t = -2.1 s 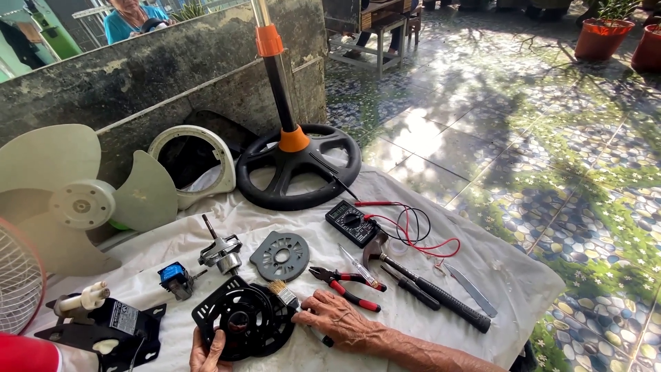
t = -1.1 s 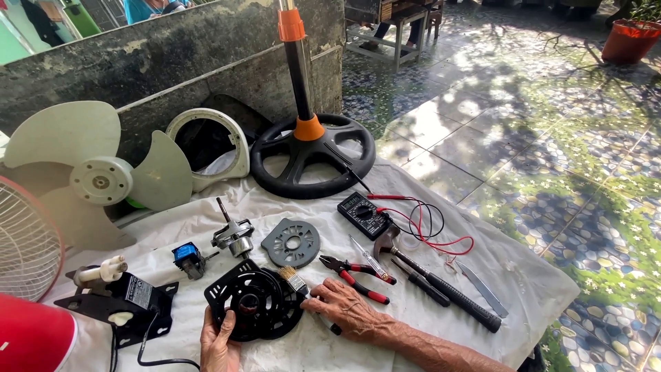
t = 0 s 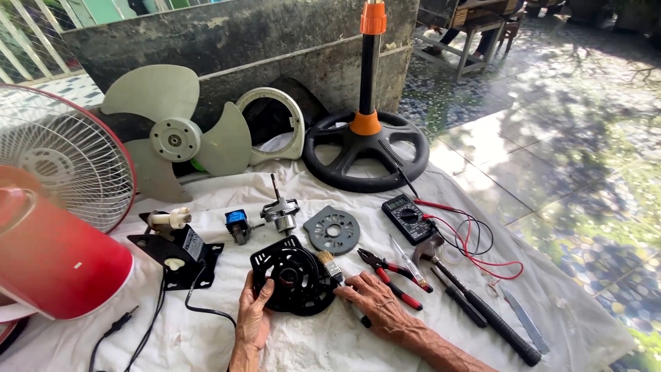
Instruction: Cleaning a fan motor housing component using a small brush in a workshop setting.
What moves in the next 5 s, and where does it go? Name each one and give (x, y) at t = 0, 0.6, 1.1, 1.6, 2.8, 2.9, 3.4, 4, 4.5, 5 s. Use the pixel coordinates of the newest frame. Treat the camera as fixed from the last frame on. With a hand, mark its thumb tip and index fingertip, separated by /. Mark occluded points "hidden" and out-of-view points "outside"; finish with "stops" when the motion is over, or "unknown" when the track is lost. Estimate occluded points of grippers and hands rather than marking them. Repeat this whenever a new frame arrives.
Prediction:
black fan motor housing cover: (284, 272) (284, 272) (284, 271) (286, 273) (279, 272) (278, 271) (272, 269) (270, 269) (273, 267) (292, 265)
small black-handled paintbrush: (343, 285) (342, 286) (343, 286) (344, 286) (341, 309) (340, 309) stops
left hand: (273, 281)/(268, 268) (272, 282)/(267, 267) (273, 282)/(267, 267) (274, 282)/(270, 272) (264, 280)/(259, 268) (263, 279)/(260, 266) (258, 280)/(252, 269) (256, 279)/(248, 265) (249, 276)/(254, 261) (269, 279)/(272, 263)
right hand: (363, 306)/(336, 290) (359, 307)/(336, 290) (362, 310)/(337, 290) (355, 296)/(336, 288) (347, 322)/(329, 312) (347, 321)/(329, 314) (349, 327)/(330, 320) stops

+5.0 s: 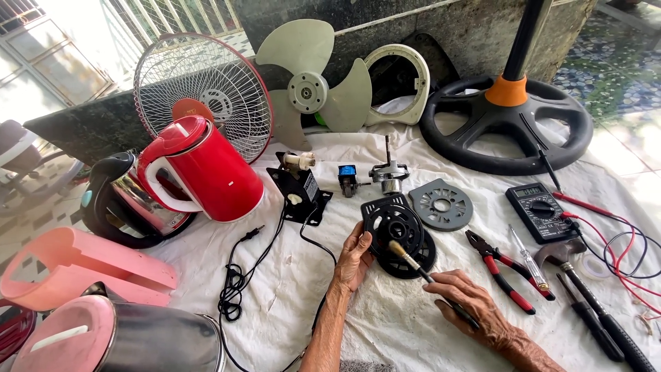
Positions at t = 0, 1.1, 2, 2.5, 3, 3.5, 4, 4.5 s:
small black-handled paintbrush: (431, 281) (448, 264) (425, 277) (426, 278) (439, 279) (457, 280) (453, 281) (452, 280)
left hand: (369, 232)/(374, 219) (364, 233)/(369, 216) (376, 244)/(376, 218) (377, 245)/(376, 217) (377, 238)/(373, 215) stops
right hand: (440, 301)/(427, 288) (460, 274)/(444, 268) (433, 293)/(419, 279) (434, 293)/(419, 281) (454, 286)/(439, 285) (473, 260)/(457, 280) (463, 263)/(451, 280) (462, 264)/(449, 281)

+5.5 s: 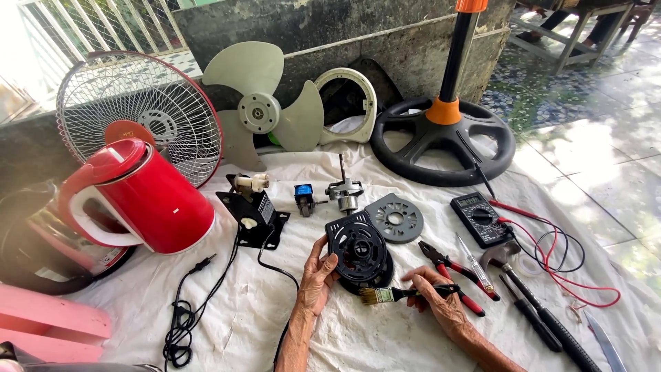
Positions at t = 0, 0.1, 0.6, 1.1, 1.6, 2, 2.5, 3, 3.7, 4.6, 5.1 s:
black fan motor housing cover: (357, 246) (360, 248) (377, 273) (369, 267) (343, 267) (339, 247) (334, 249) (333, 249) (333, 252) (333, 247) (335, 254)
small black-handled paintbrush: (407, 293) (408, 293) (417, 296) (410, 288) (369, 289) (353, 277) (363, 255) (354, 248) (363, 253) (355, 286) (356, 236)
left hand: (336, 256)/(332, 234) (336, 257)/(334, 235) (349, 272)/(352, 248) (343, 265)/(346, 244) (335, 260)/(335, 242) (338, 266)/(332, 241) (307, 247)/(324, 235) (301, 250)/(323, 236) (306, 249)/(327, 237) (290, 249)/(325, 238) (296, 249)/(331, 237)
right hand: (414, 276)/(404, 283) (416, 274)/(407, 257) (411, 283)/(398, 282) (400, 284)/(394, 286) (362, 303)/(363, 288) (349, 283)/(345, 278) (361, 260)/(356, 254) (346, 252)/(341, 250) (359, 261)/(356, 259) (358, 283)/(350, 285) (354, 241)/(349, 239)

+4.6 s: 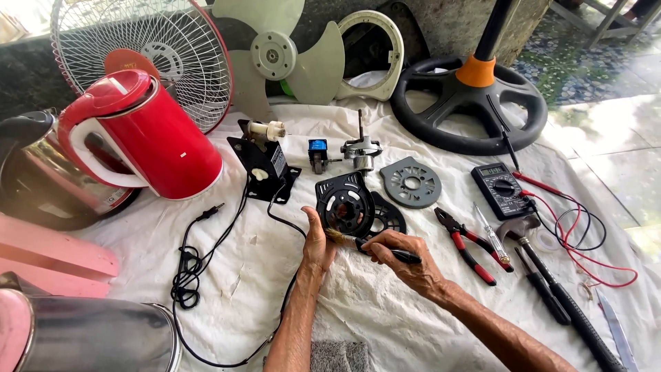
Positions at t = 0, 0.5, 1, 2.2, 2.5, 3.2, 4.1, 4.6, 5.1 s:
small black-handled paintbrush: (370, 246) (375, 196) (396, 231) (393, 237) stops
right hand: (373, 244)/(364, 245) (373, 201)/(367, 199) (395, 242)/(386, 233) (408, 260)/(385, 243) (409, 261)/(384, 242) (408, 260)/(384, 243) (410, 262)/(383, 242) (410, 264)/(385, 243) (415, 264)/(384, 242)

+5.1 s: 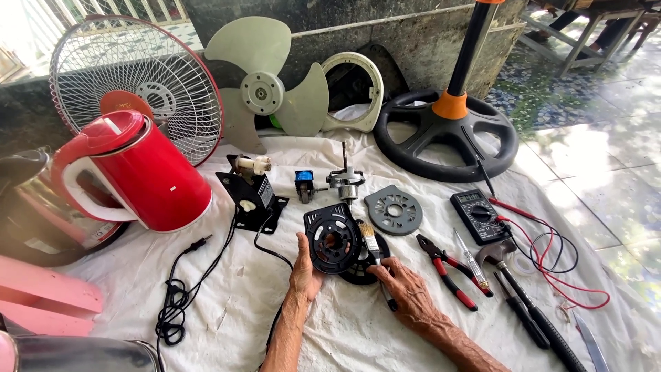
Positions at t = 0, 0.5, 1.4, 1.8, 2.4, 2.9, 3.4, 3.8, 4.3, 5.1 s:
right hand: (401, 289)/(371, 268) (401, 289)/(372, 267) (399, 288)/(371, 269) (396, 286)/(371, 268) (398, 288)/(372, 269) (398, 288)/(371, 269) (391, 288)/(372, 269) (385, 285)/(371, 269) (375, 285)/(368, 265) (385, 292)/(370, 281)

